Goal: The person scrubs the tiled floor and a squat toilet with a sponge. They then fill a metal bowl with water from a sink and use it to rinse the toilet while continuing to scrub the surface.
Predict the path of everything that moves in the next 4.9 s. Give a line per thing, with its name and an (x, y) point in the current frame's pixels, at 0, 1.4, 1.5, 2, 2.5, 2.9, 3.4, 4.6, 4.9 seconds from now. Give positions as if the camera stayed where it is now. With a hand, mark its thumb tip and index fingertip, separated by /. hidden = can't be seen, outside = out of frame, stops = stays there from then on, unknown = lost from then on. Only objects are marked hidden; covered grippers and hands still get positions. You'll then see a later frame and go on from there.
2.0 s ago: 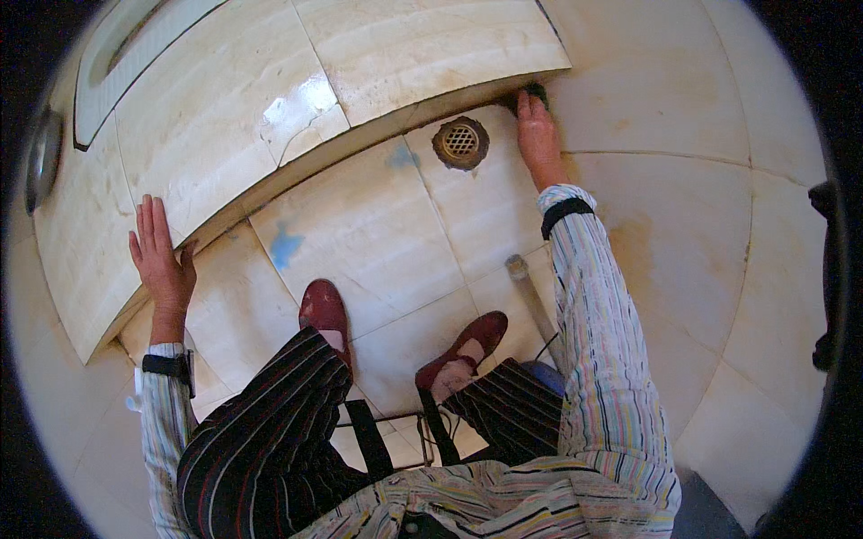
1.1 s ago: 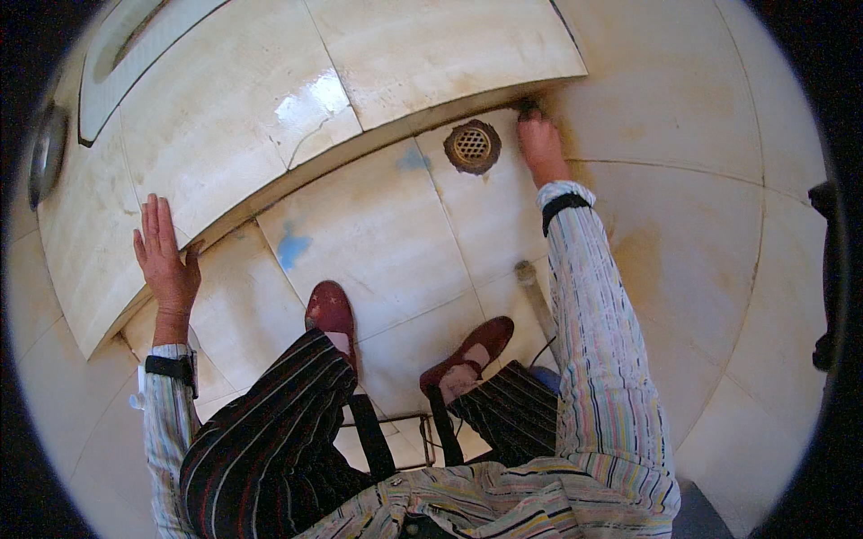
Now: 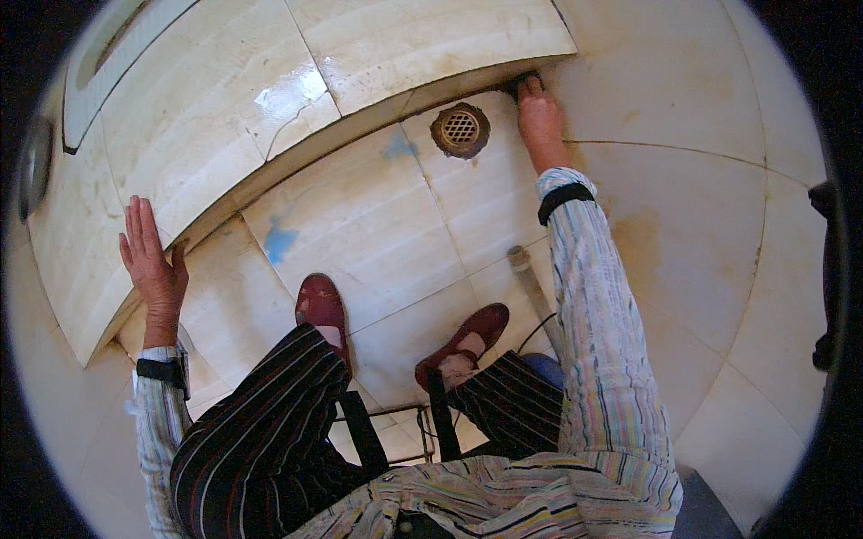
green scouring pad: (523, 84) (545, 74) (547, 73) (552, 87) (556, 102) (560, 115) (594, 185) (571, 154) (549, 133)
left hand: (170, 241)/(144, 200) (172, 242)/(147, 197) (172, 243)/(147, 196) (174, 240)/(148, 197) (173, 240)/(147, 196) (171, 240)/(147, 194) (173, 234)/(147, 195) (173, 226)/(142, 189) (172, 224)/(142, 184)
right hand: (524, 99)/(523, 89) (546, 157)/(550, 160) (542, 108)/(548, 108) (547, 152)/(550, 153) (550, 194)/(553, 197) (556, 122)/(561, 126) (594, 202)/(593, 187) (564, 145)/(560, 137) (549, 130)/(545, 124)

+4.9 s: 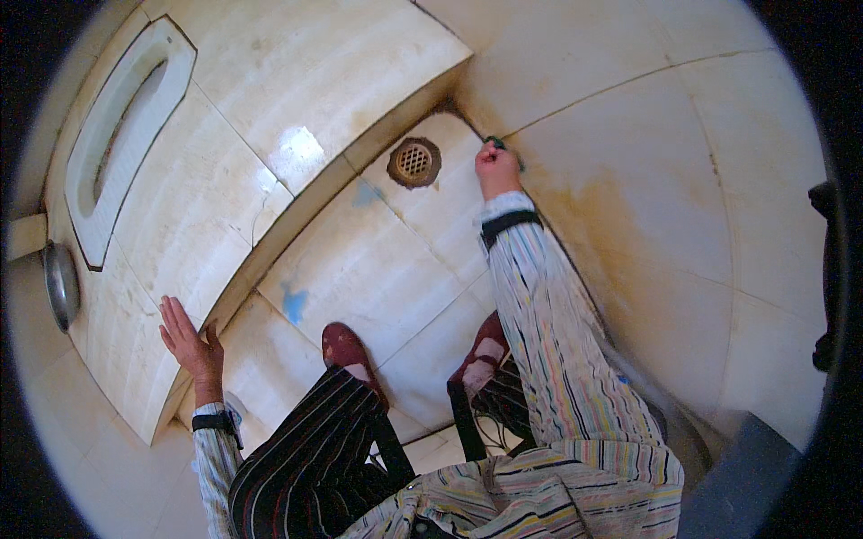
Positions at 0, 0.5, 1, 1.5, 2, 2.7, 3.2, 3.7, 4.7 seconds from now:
green scouring pad: (499, 144) (550, 106) (493, 87) (482, 83) outside (480, 28) outside outside (268, 87)
left hand: (205, 323)/(171, 299) (203, 313)/(169, 287) (200, 308)/(168, 280) (197, 299)/(165, 272) (195, 290)/(162, 258) (193, 279)/(160, 245) (195, 267)/(161, 231) (198, 261)/(163, 220) (76, 288)/(66, 277)
right hand: (498, 142)/(492, 138) (547, 110)/(542, 105) (500, 87)/(501, 89) (486, 86)/(482, 85) (517, 2)/(523, 6) (479, 30)/(479, 31) outside outside/(484, 1) (291, 79)/(279, 61)

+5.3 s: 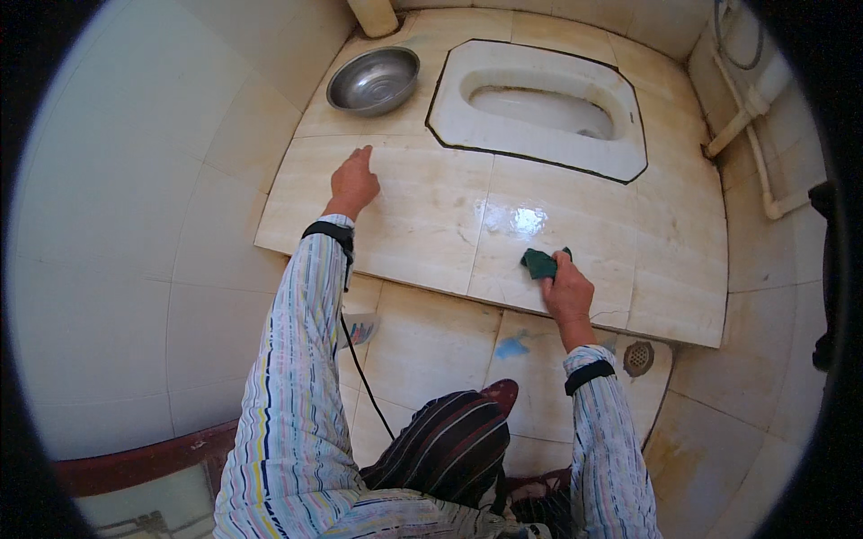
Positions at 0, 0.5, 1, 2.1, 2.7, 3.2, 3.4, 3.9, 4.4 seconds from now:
green scouring pad: (542, 263) (544, 266) (561, 248) (683, 303) (659, 252) (633, 396) (561, 468) (443, 512) (439, 444)
metal bowl: (374, 81) (374, 81) (374, 81) (374, 81) (374, 81) (374, 81) (374, 81) (265, 199) (325, 313)
left hand: (367, 175)/(366, 147) (370, 172)/(368, 143) (317, 189)/(310, 162) (288, 206)/(281, 187) (320, 186)/(316, 166) (260, 202)/(261, 178) (258, 205)/(254, 178) (262, 270)/(256, 249) (306, 357)/(319, 355)
right hand: (545, 279)/(556, 259) (547, 278)/(558, 256) (568, 258)/(575, 242) (685, 312)/(686, 316) (663, 268)/(672, 263) (624, 411)/(640, 403) (553, 481)/(570, 480) (436, 518)/(448, 520) (435, 453)/(443, 450)

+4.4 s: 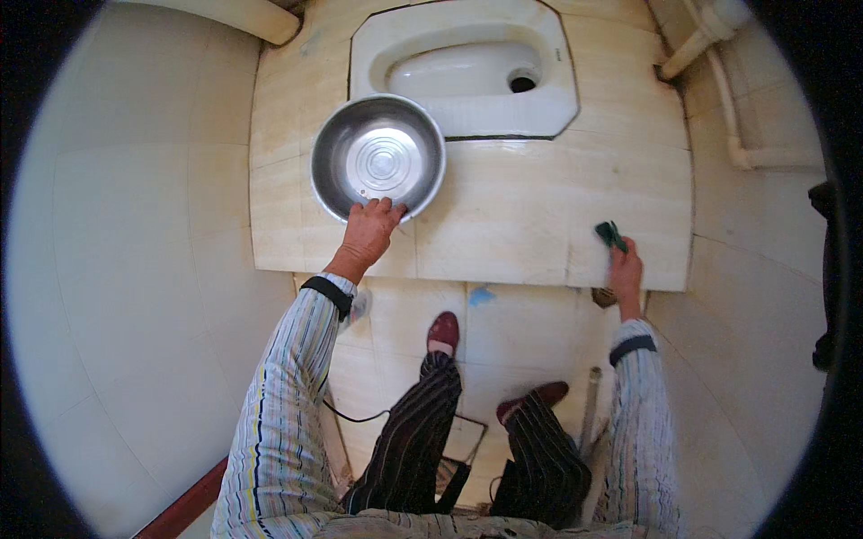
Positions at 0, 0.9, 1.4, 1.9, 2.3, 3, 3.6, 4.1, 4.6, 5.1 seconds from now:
green scouring pad: (611, 236) (562, 350) (574, 408) (677, 516) (716, 479) (729, 451) (748, 436) (761, 421) (767, 414) (771, 396)
metal bowl: (378, 159) (528, 284) (552, 320) (610, 401) (634, 423) (645, 336) (665, 308) (673, 303) stops
metal tap handle: hidden (690, 504) (690, 504) (690, 504) (721, 476) (734, 461) (754, 445) (765, 433) (768, 428) (765, 420)
left hand: (383, 221)/(400, 204) (479, 337)/(517, 319) (512, 315)/(523, 300) (599, 396)/(611, 383) (621, 417)/(636, 400) (645, 372)/(655, 355) (661, 341)/(669, 329) (673, 337)/(675, 332) (681, 345)/(685, 335) (666, 335)/(674, 330)
right hand: (615, 250)/(620, 241) (543, 341)/(544, 338) (576, 399)/(566, 395) (680, 494)/(689, 512) (712, 473)/(726, 484) (715, 448)/(736, 461) (743, 434)/(757, 438) (756, 421)/(768, 425) (757, 420)/(765, 424) (752, 410)/(758, 414)

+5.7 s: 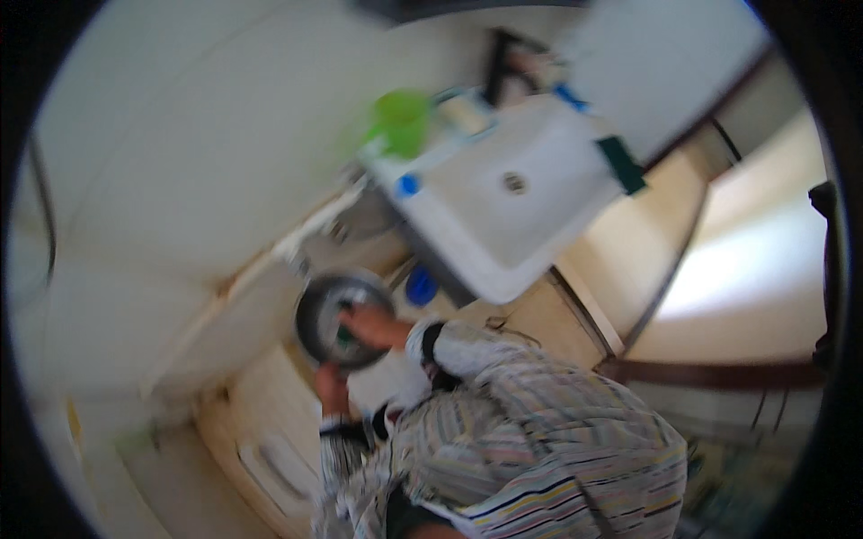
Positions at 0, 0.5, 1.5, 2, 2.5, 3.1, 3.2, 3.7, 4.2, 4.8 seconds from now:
green scouring pad: (347, 327) (353, 334) (351, 339) (365, 349) (345, 372) (342, 406) (334, 413) (280, 426) (290, 418) (275, 423)
metal bowl: (345, 319) (349, 330) (343, 350) (339, 369) (343, 364) (333, 400) (329, 414) (324, 467) (348, 497) (351, 515)
left hand: (335, 358)/(338, 352) (351, 369)/(341, 359) (354, 383)/(341, 373) (353, 389)/(342, 382) (361, 389)/(346, 383) (356, 418)/(342, 415) (354, 429)/(340, 427) (354, 474)/(344, 476) (380, 499)/(380, 502) (383, 521)/(392, 531)
right hand: (348, 323)/(349, 321) (360, 339)/(358, 328) (352, 329)/(341, 314) (361, 335)/(354, 332) (368, 377)/(350, 373) (355, 398)/(342, 404) (343, 403)/(333, 406) (276, 423)/(278, 421) (294, 412)/(286, 414) (287, 423)/(275, 424)

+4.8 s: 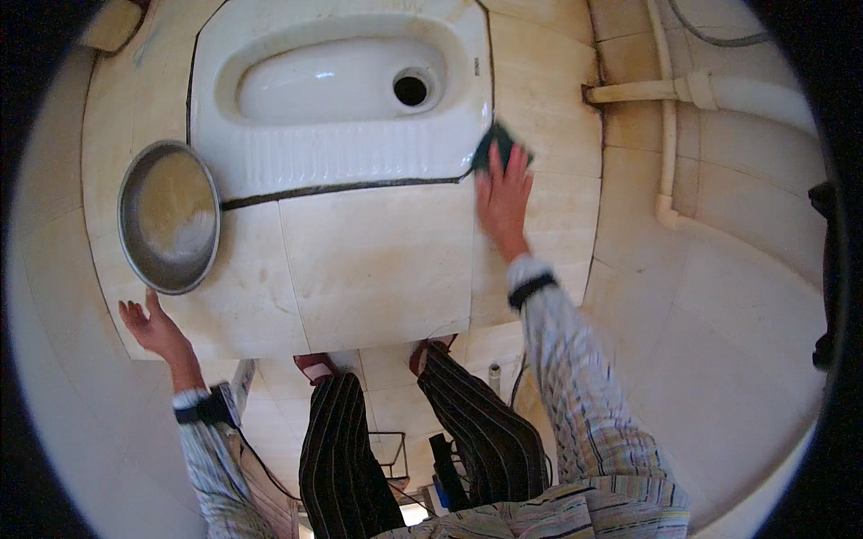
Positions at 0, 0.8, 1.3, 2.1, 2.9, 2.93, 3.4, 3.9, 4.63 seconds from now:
green scouring pad: (498, 148) (500, 131) (476, 115) (297, 149) (388, 129) (374, 131) (342, 133) (427, 128) (464, 111)
left hand: (153, 288)/(131, 291) (284, 152)/(271, 125) (291, 158)/(278, 131) (294, 159)/(281, 133) (295, 158)/(284, 130) (295, 158)/(284, 130) (303, 152)/(288, 128) (300, 156)/(287, 132) (302, 159)/(290, 138)
right hand: (478, 176)/(495, 144) (480, 151)/(490, 116) (473, 141)/(467, 107) (315, 158)/(319, 147) (388, 136)/(402, 139) (377, 141)/(388, 139) (341, 134)/(355, 130) (423, 133)/(436, 132) (467, 108)/(476, 103)

